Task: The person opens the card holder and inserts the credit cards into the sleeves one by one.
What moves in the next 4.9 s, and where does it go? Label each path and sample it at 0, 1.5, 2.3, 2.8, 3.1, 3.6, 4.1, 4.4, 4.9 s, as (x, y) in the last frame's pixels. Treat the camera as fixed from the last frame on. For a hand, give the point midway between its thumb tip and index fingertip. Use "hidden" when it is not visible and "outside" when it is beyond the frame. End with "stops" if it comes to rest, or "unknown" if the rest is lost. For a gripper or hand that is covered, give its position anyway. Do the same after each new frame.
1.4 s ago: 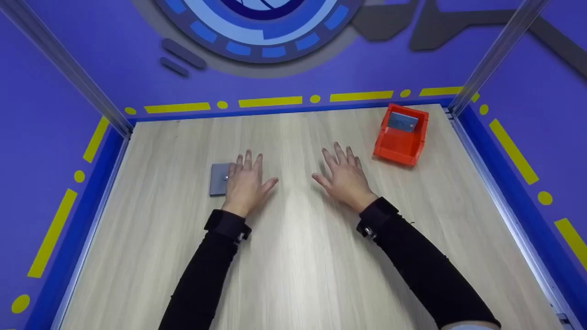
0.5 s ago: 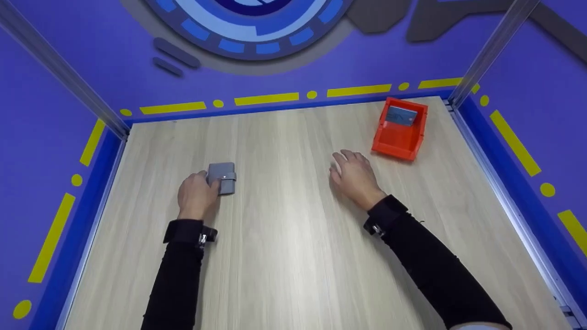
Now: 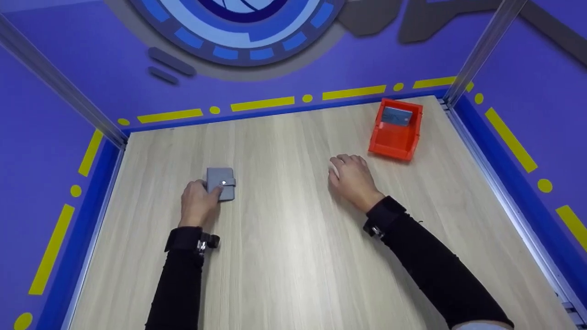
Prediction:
gray card holder: (221, 183) (285, 168) (300, 177) (294, 175) (293, 173) (293, 172) (295, 182) stops
left hand: (217, 189) (280, 176) (301, 189) (295, 188) (293, 185) (289, 183) (291, 191) stops
right hand: (334, 168) (299, 182) (315, 189) (310, 186) (310, 182) (322, 175) (317, 174) stops

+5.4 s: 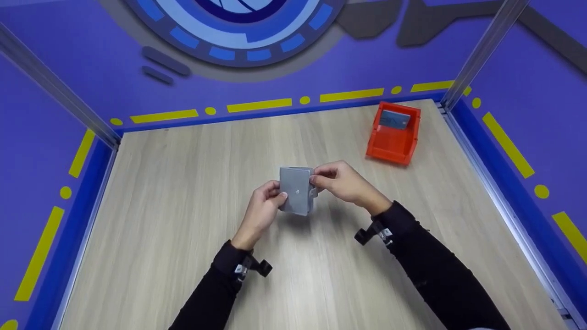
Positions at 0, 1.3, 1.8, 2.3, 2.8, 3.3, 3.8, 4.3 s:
gray card holder: (296, 191) (307, 191) (303, 195) (300, 198) (298, 199) (300, 207) stops
left hand: (291, 195) (278, 195) (282, 196) (288, 199) (284, 204) (280, 211) (278, 213) (275, 215)
right hand: (314, 186) (325, 182) (324, 186) (318, 190) (321, 190) (325, 199) (316, 198) (320, 203)

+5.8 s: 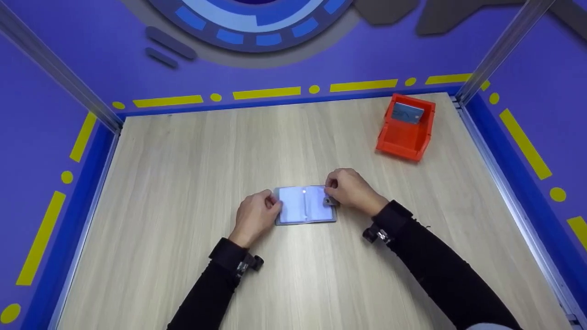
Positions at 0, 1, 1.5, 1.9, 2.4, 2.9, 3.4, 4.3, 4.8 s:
right hand: (331, 194) (328, 193) (324, 193) (313, 193) (318, 192) (328, 194) (331, 192) (377, 137) (415, 117)

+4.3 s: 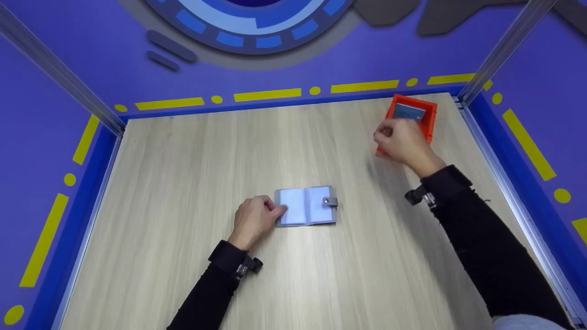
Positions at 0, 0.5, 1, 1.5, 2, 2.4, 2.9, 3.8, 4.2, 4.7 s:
teal credit card: (409, 113) (409, 113) (409, 113) (409, 113) (409, 113) (409, 113) (407, 113) (410, 111) (410, 108) (415, 91)
right hand: (378, 139) (416, 118) (426, 119) (427, 117) (429, 111) (432, 106) (431, 104) (432, 107) (432, 109) (435, 95)

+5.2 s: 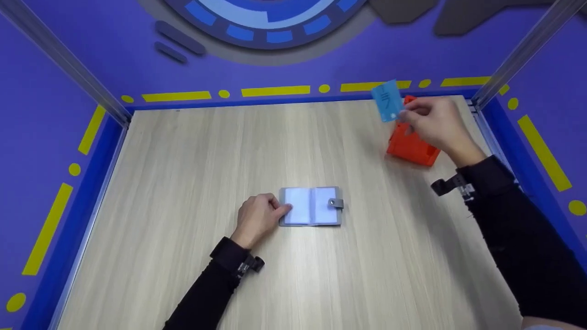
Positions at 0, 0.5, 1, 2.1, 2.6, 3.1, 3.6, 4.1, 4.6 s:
teal credit card: (388, 101) (342, 145) (321, 179) (317, 201) (311, 203) (307, 203) (304, 203) (301, 204) (299, 205)
right hand: (402, 119) (360, 160) (340, 193) (337, 212) (331, 215) (325, 216) (321, 219) (319, 218) (316, 219)

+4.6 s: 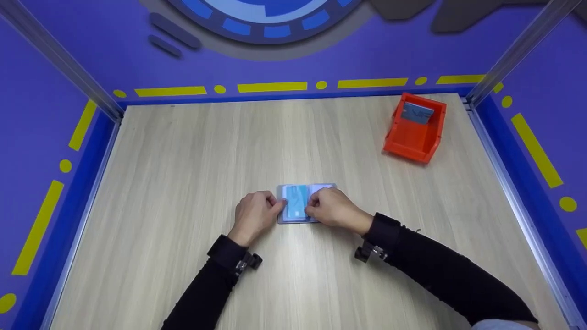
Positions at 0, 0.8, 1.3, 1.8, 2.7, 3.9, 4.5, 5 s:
right hand: (313, 216) (310, 214) (321, 190) (331, 190) (333, 194) (330, 190) (323, 187) (311, 185)

